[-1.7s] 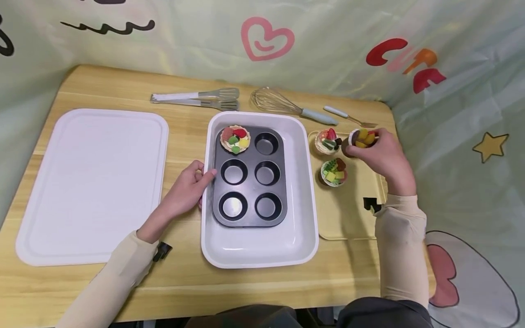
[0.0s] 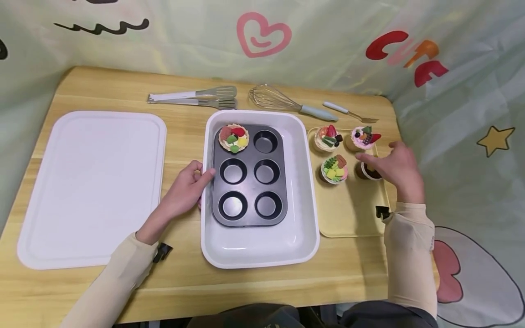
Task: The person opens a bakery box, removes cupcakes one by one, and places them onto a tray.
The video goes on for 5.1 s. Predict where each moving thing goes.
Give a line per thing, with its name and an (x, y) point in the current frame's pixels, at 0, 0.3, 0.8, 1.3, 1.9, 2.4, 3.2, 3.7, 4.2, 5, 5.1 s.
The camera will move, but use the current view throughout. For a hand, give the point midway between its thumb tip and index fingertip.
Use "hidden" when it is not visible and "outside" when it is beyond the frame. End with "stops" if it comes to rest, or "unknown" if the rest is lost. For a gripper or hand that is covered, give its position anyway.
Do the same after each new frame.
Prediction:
cream cupcake with red, green and yellow fruit: (234, 138) (234, 138) (234, 138) (234, 138) (230, 138) (230, 137) (231, 135) (232, 132) (264, 125) (347, 170) (348, 176)
right hand: (379, 149) (352, 130) (287, 119) (243, 126) (232, 136) (235, 139) (234, 140) (236, 138) (265, 131) (347, 172) (351, 178)

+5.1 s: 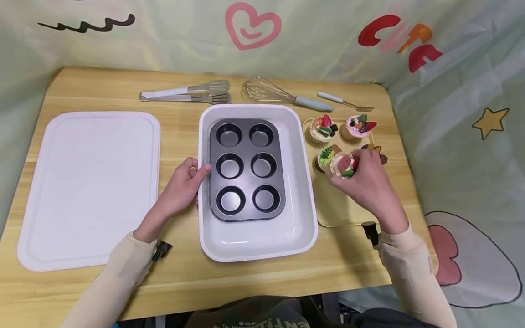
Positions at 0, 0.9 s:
cream cupcake with red, green and yellow fruit: (345, 167) (339, 190)
right hand: (347, 168) (344, 192)

